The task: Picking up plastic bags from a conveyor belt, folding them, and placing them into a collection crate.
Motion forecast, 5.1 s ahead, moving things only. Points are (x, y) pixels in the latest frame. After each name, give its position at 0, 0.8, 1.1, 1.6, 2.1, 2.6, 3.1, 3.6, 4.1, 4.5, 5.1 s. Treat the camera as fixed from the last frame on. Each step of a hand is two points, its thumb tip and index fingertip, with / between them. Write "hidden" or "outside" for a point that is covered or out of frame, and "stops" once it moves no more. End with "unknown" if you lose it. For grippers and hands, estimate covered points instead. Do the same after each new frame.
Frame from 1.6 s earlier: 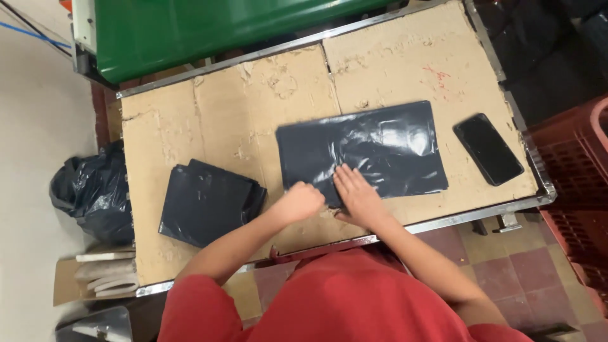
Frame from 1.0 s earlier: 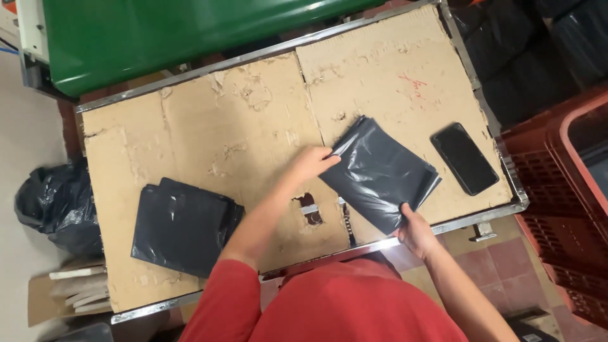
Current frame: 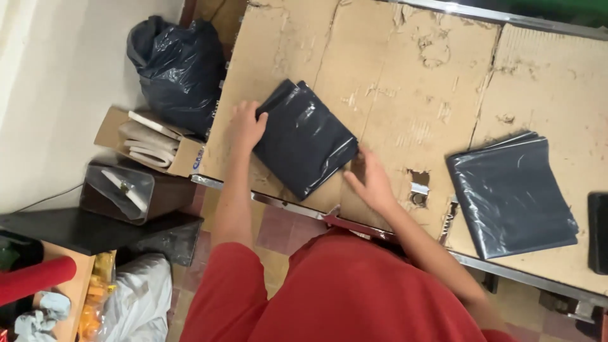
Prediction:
black plastic bag: (513, 196) (513, 196) (510, 203) (518, 194) (486, 193) outside outside hidden hidden hidden hidden
black plastic bag: (304, 139) (473, 158) (556, 202) (577, 202) (548, 208) outside outside outside hidden hidden hidden
left hand: (269, 112)/(260, 106) (435, 128)/(437, 105) (529, 149)/(528, 132) (514, 180)/(520, 144) (513, 164)/(500, 140) outside outside (479, 222)/(481, 209) (321, 188)/(323, 181) (297, 165)/(303, 162) (295, 119)/(317, 126)
right hand: (347, 174)/(360, 146) (472, 197)/(481, 191) (562, 231)/(572, 228) (490, 226)/(528, 211) (508, 226)/(549, 201) outside outside outside (457, 154)/(507, 119) (452, 173)/(475, 165) (478, 154)/(484, 150)

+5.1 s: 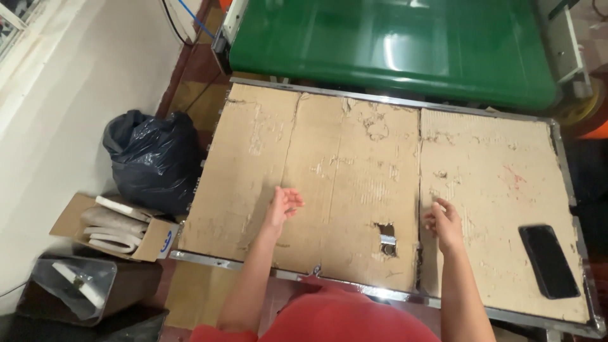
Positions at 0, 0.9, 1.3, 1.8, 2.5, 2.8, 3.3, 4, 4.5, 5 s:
black plastic bag: hidden outside (346, 22) (329, 120) (318, 143) (316, 140) (314, 146) (326, 181) (344, 179) (336, 171)
black plastic bag: hidden outside (475, 31) (465, 125) stops
left hand: (278, 187)/(298, 192) (317, 87)/(330, 95) (326, 82)/(322, 96) (317, 236)/(324, 258) (310, 180)/(300, 172) (323, 208)/(324, 204) (312, 246)/(312, 247) (218, 299)/(231, 282) (205, 180)/(221, 182) (273, 139)/(267, 142)
right hand: (433, 203)/(437, 200) (470, 101)/(447, 105) (460, 105)/(454, 112) (395, 197)/(376, 201) (379, 226)/(377, 212) (384, 214)/(376, 215) (365, 215)/(371, 218) (428, 258)/(413, 248) (477, 213)/(471, 218) (387, 131)/(390, 130)

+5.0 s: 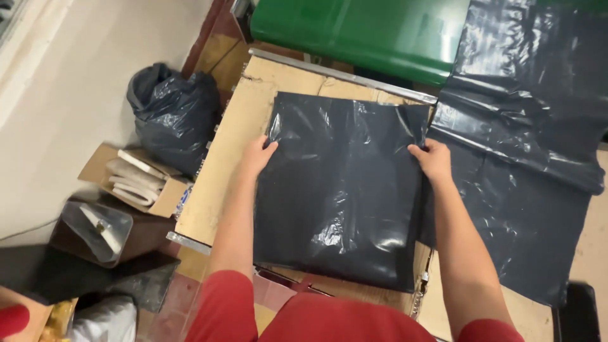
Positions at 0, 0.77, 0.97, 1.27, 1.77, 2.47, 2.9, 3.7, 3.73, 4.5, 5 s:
black plastic bag: (340, 190) (343, 190) (335, 224) (333, 234) (330, 237) (356, 242) (301, 206) (290, 194) stops
black plastic bag: (523, 143) (523, 143) (523, 143) (523, 143) (523, 143) (523, 143) (515, 164) (536, 159) (537, 160) outside (475, 203)
left hand: (276, 143)/(270, 143) (309, 146)/(337, 162) (304, 194)/(293, 176) (260, 184)/(271, 187) (273, 274)/(272, 269) (319, 222)/(311, 215) (270, 185)/(260, 185) (426, 260)/(433, 222) (426, 260)/(432, 222) outside (413, 99)/(435, 115)
right hand: (411, 148)/(416, 147) (393, 144)/(396, 137) (395, 228)/(388, 224) (388, 281)/(376, 271) (309, 294)/(307, 261) (374, 278)/(365, 277) (523, 256)/(557, 260) (561, 247)/(574, 238) (566, 247)/(584, 234) unknown

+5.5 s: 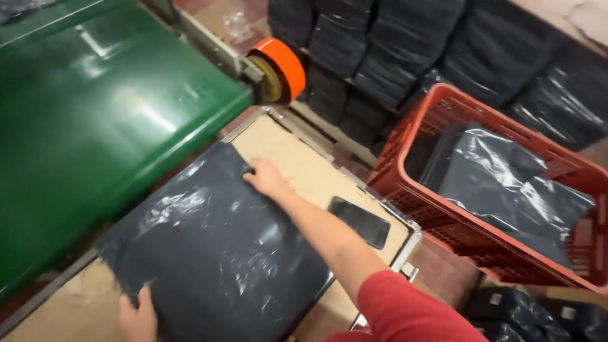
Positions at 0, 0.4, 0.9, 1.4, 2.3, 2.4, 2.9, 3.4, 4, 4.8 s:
black plastic bag: (219, 252) (221, 258) (216, 257) (215, 257) (249, 330) (251, 335) (288, 332) (298, 304) outside outside
left hand: (147, 286)/(132, 291) (144, 280)/(136, 287) (142, 284)/(134, 288) (193, 266)/(179, 263) outside outside (272, 307)/(279, 317) (267, 281)/(254, 273) outside outside
right hand: (243, 176)/(246, 169) (244, 174)/(249, 167) (228, 168)/(237, 151) (212, 171)/(221, 160) (333, 280)/(315, 262) (317, 314)/(291, 287) (317, 340)/(309, 339) (330, 288)/(330, 286) outside outside

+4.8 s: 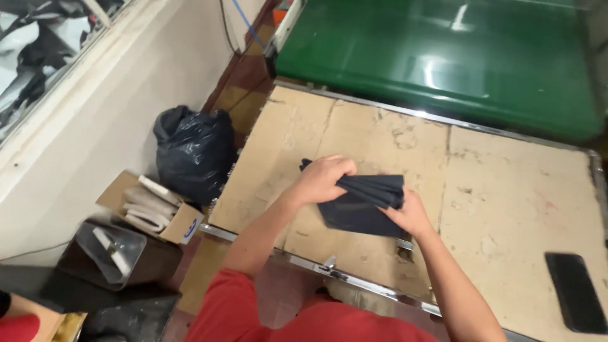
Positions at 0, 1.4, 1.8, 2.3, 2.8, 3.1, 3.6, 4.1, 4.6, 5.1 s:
black plastic bag: (359, 204) outside hidden hidden hidden hidden hidden hidden hidden hidden
black plastic bag: (359, 198) outside outside hidden hidden hidden hidden hidden hidden hidden
left hand: (347, 189)/(348, 173) outside (514, 323)/(512, 326) (379, 248)/(379, 247) (313, 190)/(311, 195) (315, 187)/(312, 193) (316, 186)/(313, 191) (345, 145)/(344, 146) (360, 102)/(357, 106) (354, 83)/(357, 92)
right hand: (379, 204)/(386, 187) outside outside (497, 256)/(509, 241) (441, 230)/(458, 219) (439, 231)/(458, 220) (441, 230)/(459, 219) (443, 146)/(472, 122) (466, 132)/(478, 136) (483, 122)/(475, 127)

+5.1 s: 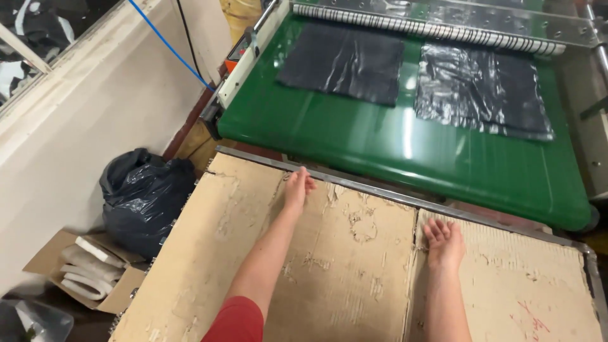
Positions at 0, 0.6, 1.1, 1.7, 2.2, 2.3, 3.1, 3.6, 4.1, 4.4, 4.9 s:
black plastic bag: (342, 62) (307, 142) outside (269, 274) (269, 271) (267, 278) (273, 259) (275, 310) (265, 328) outside outside
black plastic bag: (483, 90) (475, 192) (474, 274) stops
left hand: (303, 167)/(309, 175) (263, 216)/(265, 219) outside (193, 289)/(176, 278) (184, 319)/(179, 328) (182, 326)/(177, 334) (297, 288)/(297, 262) (204, 220)/(232, 218) (208, 271)/(196, 249) outside outside
right hand: (457, 222)/(450, 223) (460, 303)/(456, 306) outside (337, 269)/(349, 266) (345, 334)/(355, 329) (346, 336)/(355, 333) (338, 207)/(354, 184) (347, 312)/(332, 297) outside outside outside

